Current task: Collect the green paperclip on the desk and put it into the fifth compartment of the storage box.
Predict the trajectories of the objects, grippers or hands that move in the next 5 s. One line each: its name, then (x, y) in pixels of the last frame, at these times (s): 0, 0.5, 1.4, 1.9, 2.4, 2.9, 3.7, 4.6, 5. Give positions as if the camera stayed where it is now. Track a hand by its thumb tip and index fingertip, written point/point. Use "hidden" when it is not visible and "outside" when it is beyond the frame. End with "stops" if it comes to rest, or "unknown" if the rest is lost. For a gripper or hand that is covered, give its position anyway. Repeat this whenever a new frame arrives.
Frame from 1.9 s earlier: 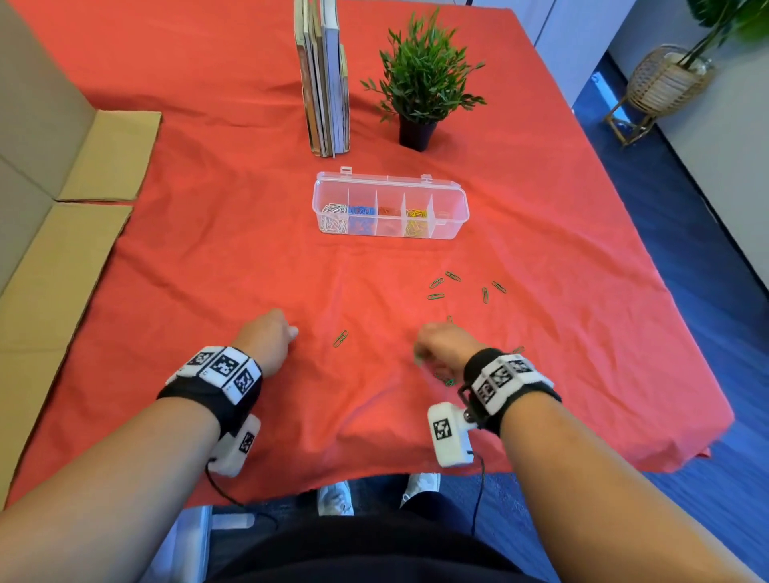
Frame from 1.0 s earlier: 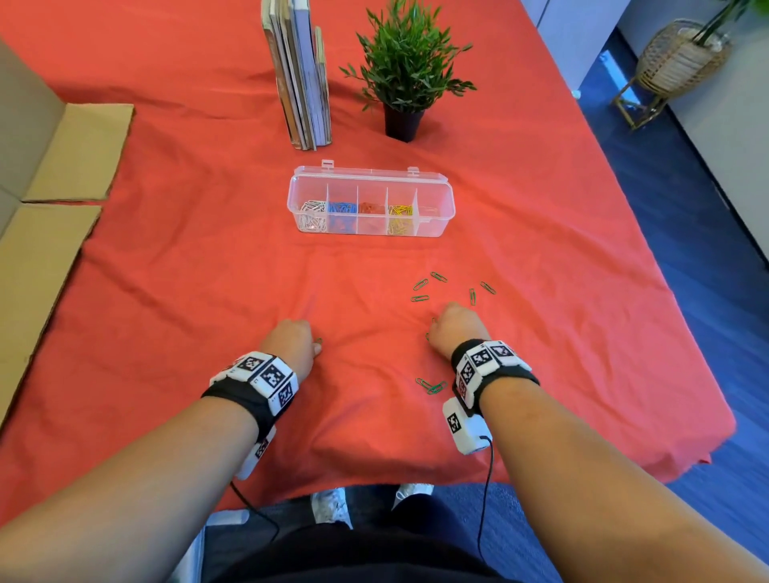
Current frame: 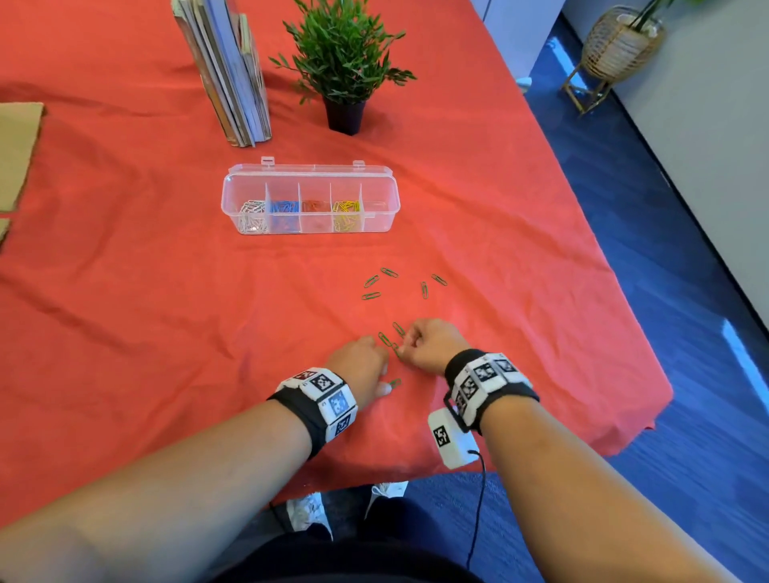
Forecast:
bunch of green paperclips: hidden hidden (426, 283) (432, 266) (437, 249) (436, 255) (373, 208) stops
left hand: (390, 386)/(383, 372) (366, 360)/(372, 352) (371, 267)/(362, 281) (374, 291)/(369, 285) (359, 289)/(354, 285) (362, 206)/(370, 207) (341, 238)/(353, 232) (377, 315)/(394, 313) (381, 338)/(392, 334)
right hand: (402, 349)/(406, 352) (407, 350)/(406, 339) (405, 255)/(407, 257) (393, 276)/(392, 271) (425, 226)/(423, 227) (425, 234)/(420, 229) (398, 183)/(391, 155) (419, 288)/(420, 280) (451, 304)/(448, 316)

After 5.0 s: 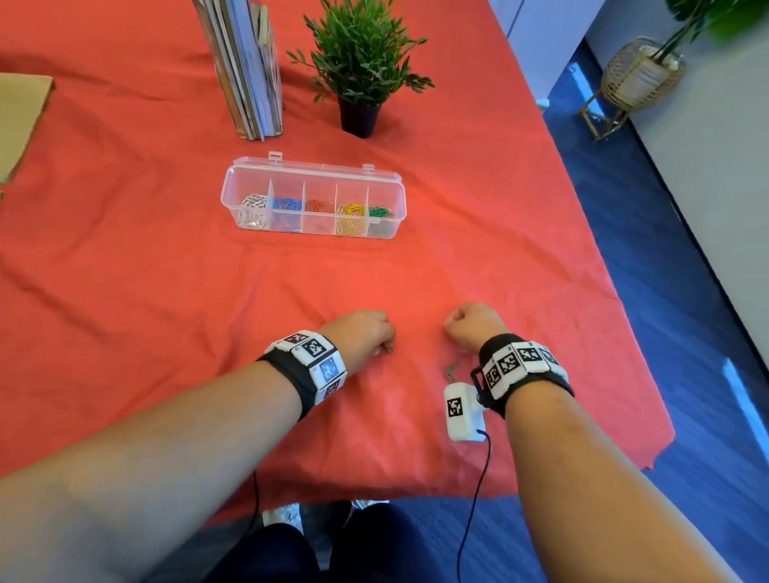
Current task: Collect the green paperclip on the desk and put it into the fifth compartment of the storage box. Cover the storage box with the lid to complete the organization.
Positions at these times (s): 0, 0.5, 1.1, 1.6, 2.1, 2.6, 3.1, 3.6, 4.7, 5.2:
left hand: (375, 350)/(386, 346) (372, 353)/(380, 352) (366, 284)/(371, 278) (385, 204)/(398, 200) (389, 205)/(403, 196) (271, 221)/(275, 196) (236, 222)/(246, 210) (229, 214)/(242, 211) (210, 207)/(211, 194) (211, 210)/(212, 192)
right hand: (451, 320)/(446, 332) (454, 375)/(460, 362) (478, 371)/(462, 366) (477, 320)/(472, 316) (442, 360)/(451, 359) (450, 355)/(443, 355) (407, 231)/(403, 239) (377, 198)/(370, 191) (327, 203)/(337, 220) (387, 187)/(377, 189)

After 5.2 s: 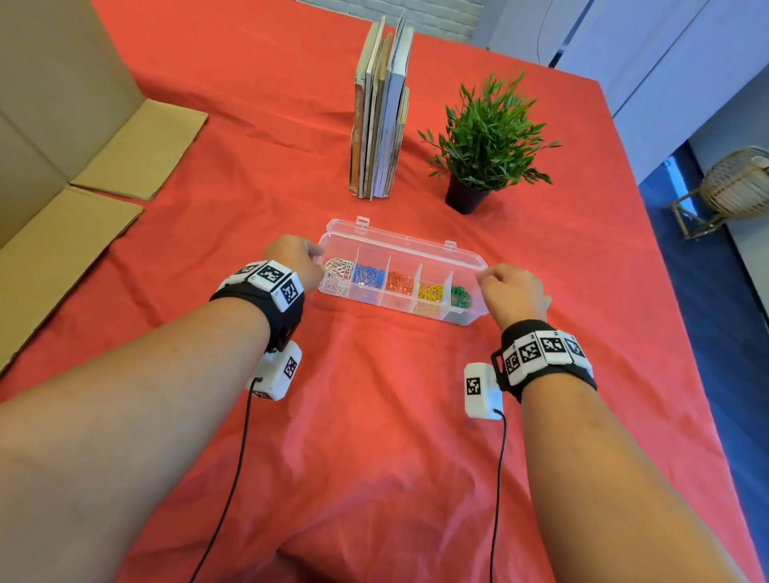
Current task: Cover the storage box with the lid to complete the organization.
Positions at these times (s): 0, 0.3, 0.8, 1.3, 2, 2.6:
left hand: (317, 267)/(320, 249) (320, 271)/(324, 247) (317, 280)/(320, 249) (333, 267)/(331, 251) stops
right hand: (492, 282)/(478, 279) (500, 276)/(498, 253) (529, 245)/(496, 250) (457, 322)/(466, 272) (418, 306)/(432, 256) (359, 290)/(380, 244)

